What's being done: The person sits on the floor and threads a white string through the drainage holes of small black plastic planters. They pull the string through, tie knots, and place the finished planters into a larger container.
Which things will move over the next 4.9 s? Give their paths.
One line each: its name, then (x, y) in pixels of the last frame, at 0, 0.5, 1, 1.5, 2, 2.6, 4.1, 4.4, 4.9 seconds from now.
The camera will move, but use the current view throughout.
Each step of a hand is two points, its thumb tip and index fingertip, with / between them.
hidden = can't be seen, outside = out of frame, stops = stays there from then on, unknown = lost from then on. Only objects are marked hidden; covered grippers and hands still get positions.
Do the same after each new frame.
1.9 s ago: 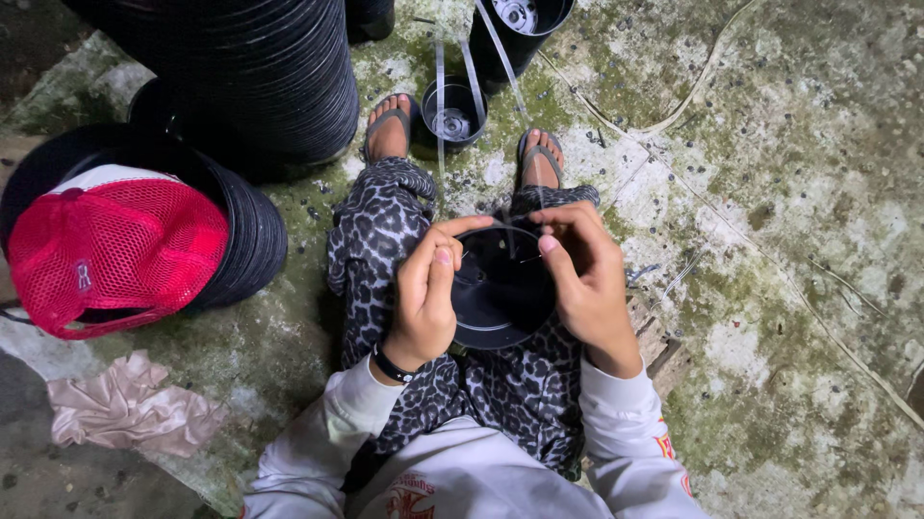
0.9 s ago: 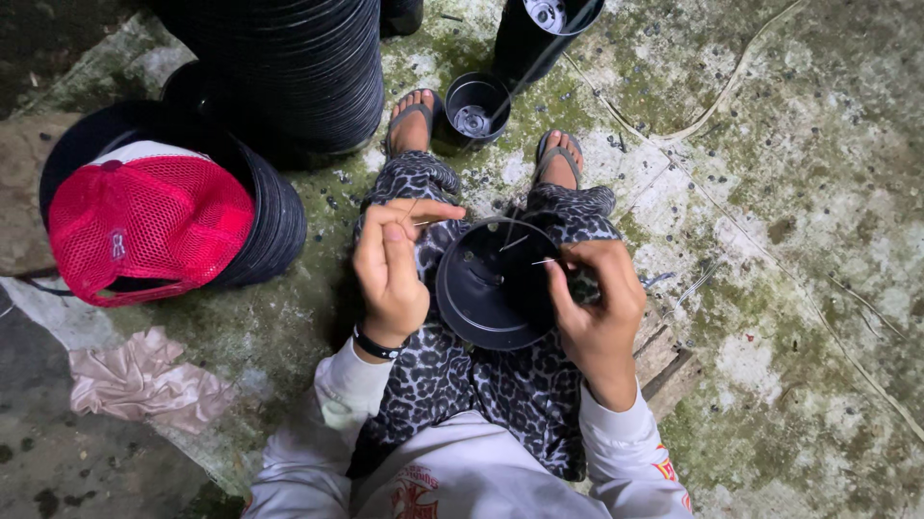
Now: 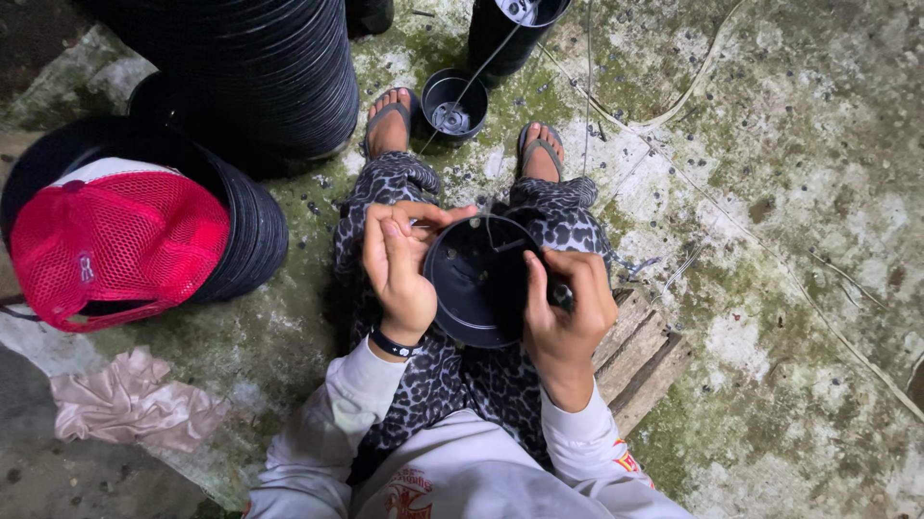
small black plastic planter: (488, 280) (489, 272) (499, 261) (503, 261) (488, 254) (484, 247) (482, 247) (484, 240) (489, 238)
thin white wire hanger strands: (491, 87) (489, 100) (470, 74) (460, 87) (429, 87) (437, 87) (442, 104) (457, 119) (476, 123)
left hand: (386, 218)/(410, 230) (393, 210)/(420, 225) (401, 204)/(425, 221) (460, 242)/(465, 226) (467, 251)/(469, 236) (477, 271)/(482, 256) outside/(374, 9) outside outside
right hand: (531, 254)/(550, 259) (536, 232)/(552, 233) (452, 332)/(452, 274) (567, 278)/(562, 263) (524, 288)/(529, 251) (543, 263)/(527, 248) (569, 261)/(580, 267) (552, 280)/(558, 284) (504, 292)/(511, 292)

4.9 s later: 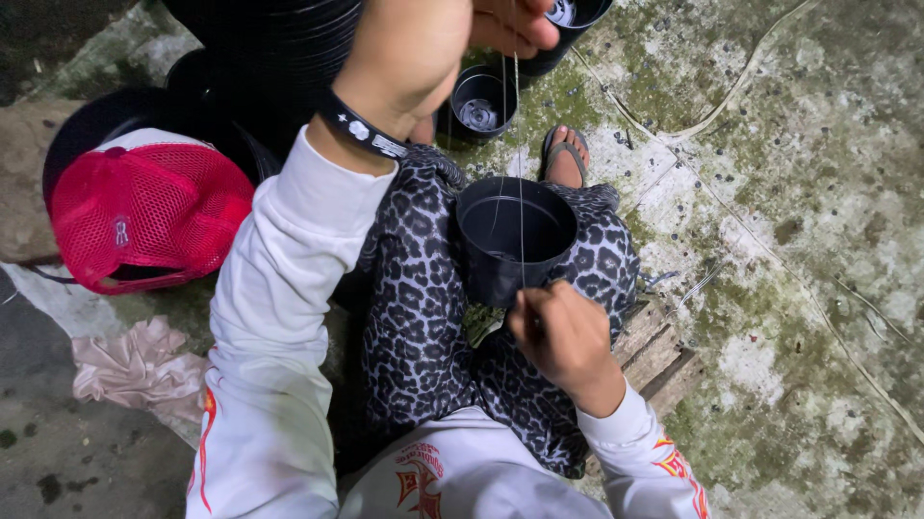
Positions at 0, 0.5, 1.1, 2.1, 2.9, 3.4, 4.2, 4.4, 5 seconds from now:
small black plastic planter: (514, 239) (515, 236) (517, 236) (522, 268) (519, 269) (517, 268) (517, 256) (516, 257) (524, 235)
thin white wire hanger strands: (513, 123) (533, 130) (491, 120) (526, 116) (520, 122) (489, 121) (510, 104) (519, 105) (561, 111)
left hand: outside (494, 16)/(469, 16) (509, 272)/(503, 254) (530, 255)/(524, 247) (531, 255)/(523, 252) (531, 252)/(525, 253) (538, 264)/(528, 264) (539, 270)/(529, 267) (548, 252)/(540, 253)
right hand: (522, 294)/(530, 294) (538, 290)/(539, 290) (549, 273)/(554, 276) (561, 252)/(567, 260) (559, 254)/(564, 259) (552, 258)/(555, 260) (556, 279)/(559, 247) (553, 287)/(554, 263) (553, 259)/(570, 254)

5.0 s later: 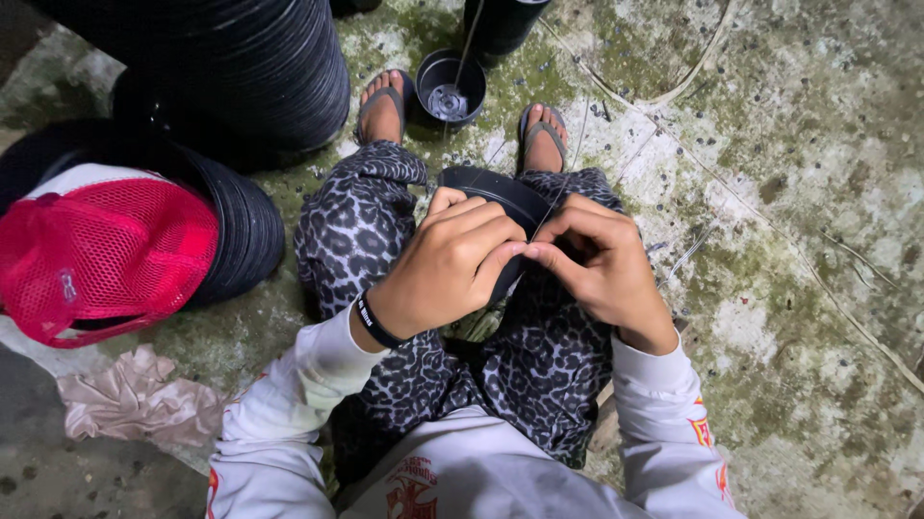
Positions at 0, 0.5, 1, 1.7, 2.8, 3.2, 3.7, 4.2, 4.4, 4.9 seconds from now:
small black plastic planter: (494, 228) (516, 183) (530, 177) (517, 191) (511, 238) (496, 248) (492, 257) (495, 236) (497, 216) (493, 161)
thin white wire hanger strands: (520, 94) (524, 51) (367, 62) (433, 47) (487, 53) (495, 44) (478, 50) (524, 246) (615, 128) (613, 159)
left hand: (519, 245)/(511, 246) (525, 205)/(520, 199) (523, 222)/(512, 206) (525, 210)/(523, 205) (531, 172)/(522, 178) (539, 202)/(542, 190) (539, 223)/(547, 206) (514, 256)/(501, 237) (521, 251)/(507, 232) (538, 225)/(519, 217)
right hand: (527, 249)/(544, 243) (530, 214)/(544, 212) (524, 222)/(535, 216) (517, 213)/(536, 209) (524, 228)/(530, 215) (530, 244)/(523, 221) (538, 247)/(534, 239) (536, 255)/(541, 249) (537, 245)/(544, 241) (552, 206)/(554, 202)

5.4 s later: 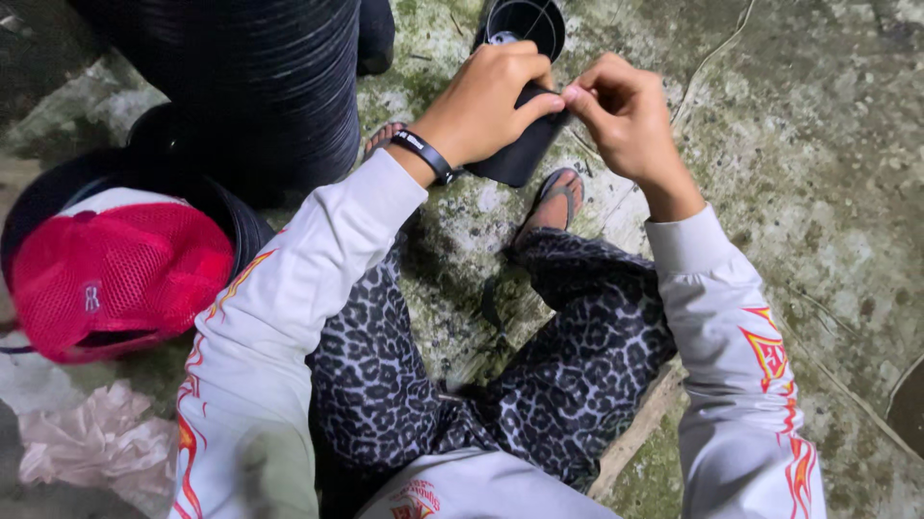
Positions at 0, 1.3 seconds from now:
small black plastic planter: (517, 133) (485, 97)
thin white wire hanger strands: (562, 98) (522, 99)
left hand: (561, 104)/(537, 90) (537, 135)/(532, 137)
right hand: (564, 93)/(576, 100) (545, 126)/(550, 153)

